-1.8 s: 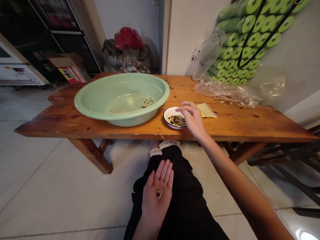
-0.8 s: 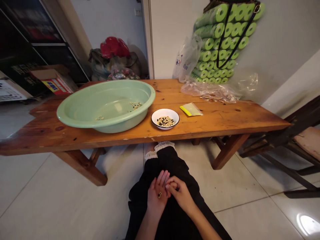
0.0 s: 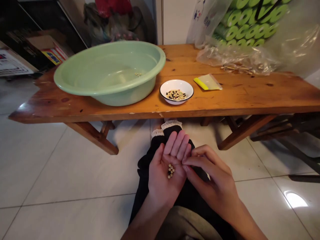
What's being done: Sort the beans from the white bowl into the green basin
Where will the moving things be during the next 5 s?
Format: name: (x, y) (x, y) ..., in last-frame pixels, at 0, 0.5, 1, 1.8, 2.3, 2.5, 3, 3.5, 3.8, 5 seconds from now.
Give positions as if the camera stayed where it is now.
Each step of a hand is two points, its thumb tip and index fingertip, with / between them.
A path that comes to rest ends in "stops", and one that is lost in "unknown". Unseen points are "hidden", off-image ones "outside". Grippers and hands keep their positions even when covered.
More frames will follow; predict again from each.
handful of yellow and black beans: (171, 171) (172, 174) (171, 174) (162, 170) (158, 168) (159, 166) (166, 161) (177, 174) (175, 175) (164, 168)
thin metal needle: (179, 164) (179, 171) (177, 170) hidden hidden hidden hidden (184, 173) (183, 174) hidden
left hand: (165, 144)/(174, 132) (164, 147)/(175, 136) (161, 147)/(174, 135) (155, 149)/(156, 133) (152, 147)/(153, 134) (152, 143)/(154, 130) (158, 137)/(163, 123) (165, 146)/(174, 131) (163, 147)/(172, 133) (157, 147)/(161, 133)
right hand: (187, 168)/(182, 166) (185, 175)/(180, 173) (188, 174)/(180, 173) (198, 120)/(196, 121) (180, 85)/(176, 87) (181, 82)/(177, 85) (198, 115)/(196, 103) (192, 177)/(180, 172) (190, 178)/(180, 174) (192, 113)/(189, 109)

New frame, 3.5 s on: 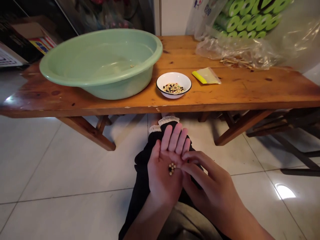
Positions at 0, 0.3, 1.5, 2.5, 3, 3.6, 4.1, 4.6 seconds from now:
handful of yellow and black beans: (172, 169) (171, 169) (159, 163) (160, 158) (166, 171) stops
left hand: (160, 141)/(169, 125) (159, 142)/(168, 127) (153, 142)/(157, 128) (153, 135)/(158, 120) (156, 144)/(164, 129) (156, 146)/(164, 132) stops
right hand: (187, 172)/(176, 166) (186, 173)/(175, 169) (188, 106)/(186, 102) (193, 118)/(185, 114) (181, 168)/(177, 165) (182, 170)/(177, 167) stops

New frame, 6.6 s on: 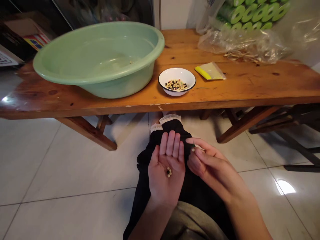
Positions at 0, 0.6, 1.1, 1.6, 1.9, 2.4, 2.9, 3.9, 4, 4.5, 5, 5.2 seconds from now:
handful of yellow and black beans: (169, 172) (162, 173) (158, 166) (178, 165) (185, 172) (183, 173) (181, 173) (180, 173) (181, 173) (198, 174) stops
thin metal needle: (194, 146) hidden hidden (187, 162) hidden hidden hidden hidden hidden hidden hidden hidden
left hand: (159, 148)/(163, 134) (153, 150)/(156, 136) (148, 144)/(153, 129) (164, 135)/(173, 119) (170, 140)/(182, 121) (167, 142)/(179, 124) (166, 142)/(178, 124) (167, 142)/(180, 127) (169, 142)/(182, 128) (185, 144)/(203, 131) (188, 146)/(203, 136) (188, 146)/(202, 137)
right hand: (194, 149)/(187, 142) (192, 56)/(193, 61) (186, 66)/(181, 73) (196, 166)/(186, 165) (205, 177)/(188, 162) (201, 176)/(182, 161) (197, 174)/(180, 164) (198, 172)/(182, 165) (197, 174)/(183, 165) (215, 175)/(204, 169) (212, 175)/(199, 169) (212, 175)/(199, 168)

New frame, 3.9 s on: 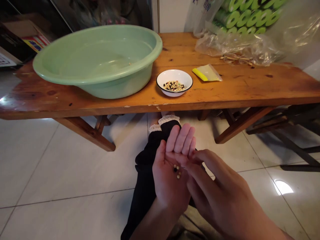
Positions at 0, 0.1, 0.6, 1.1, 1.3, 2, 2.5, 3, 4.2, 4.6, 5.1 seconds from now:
handful of yellow and black beans: (177, 171) (178, 171) (195, 172) (196, 172) (196, 173) (193, 171) (179, 165) (167, 161) (175, 150) (180, 159) (179, 159)
left hand: (164, 141)/(177, 126) (166, 141)/(178, 127) (182, 143)/(199, 131) (185, 145)/(199, 136) (185, 146)/(199, 136) (182, 144)/(195, 133) (171, 142)/(177, 129) (159, 142)/(163, 130) (161, 125)/(169, 106) (167, 133)/(177, 117) (166, 133)/(175, 118)
right hand: (193, 169)/(178, 163) (193, 171)/(179, 163) (210, 173)/(200, 167) (208, 173)/(196, 168) (208, 173)/(196, 167) (204, 167)/(202, 161) (212, 128)/(209, 132) (176, 68)/(172, 73) (197, 150)/(194, 152) (193, 158)/(179, 153) (190, 158)/(180, 153)

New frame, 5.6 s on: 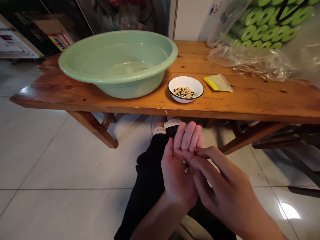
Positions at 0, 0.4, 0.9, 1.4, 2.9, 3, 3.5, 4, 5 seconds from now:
handful of yellow and black beans: (186, 166) (185, 166) (181, 164) (165, 158) (170, 153) (171, 158) (175, 171) (174, 172) (176, 169)
thin metal needle: hidden hidden hidden (201, 137) hidden (183, 154) (182, 169) (179, 173) (179, 166)
left hand: (173, 138)/(183, 125) (172, 138)/(184, 125) (168, 139)/(180, 124) (152, 134)/(156, 118) (161, 133)/(166, 120) (161, 135)/(168, 121) (162, 140)/(172, 124) (160, 141)/(170, 126) (159, 140)/(171, 123)
right hand: (198, 166)/(186, 160) (196, 164)/(185, 164) (192, 160)/(177, 155) (198, 142)/(194, 139) (191, 148)/(186, 146) (191, 156)/(185, 155) (192, 173)/(180, 167) (188, 173)/(180, 175) (186, 167)/(178, 167)

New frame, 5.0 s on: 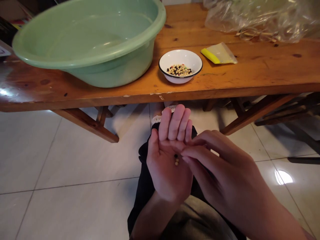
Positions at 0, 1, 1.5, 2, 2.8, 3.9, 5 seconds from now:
handful of yellow and black beans: (177, 160) (163, 154) (161, 154) (161, 151) (174, 189) (175, 186) (165, 160)
thin metal needle: (180, 156) (205, 116) hidden hidden (187, 185) (187, 182) (201, 133)
left hand: (155, 129)/(166, 108) (146, 127)/(149, 107) (145, 128)/(146, 110) (146, 125)/(150, 108) (149, 140)/(155, 117) (148, 142)/(155, 122) (149, 134)/(148, 114)
right hand: (188, 156)/(179, 157) (202, 123)/(202, 118) (198, 20)/(200, 24) (181, 53)/(177, 55) (205, 184)/(198, 191) (197, 189)/(193, 197) (200, 136)/(192, 129)

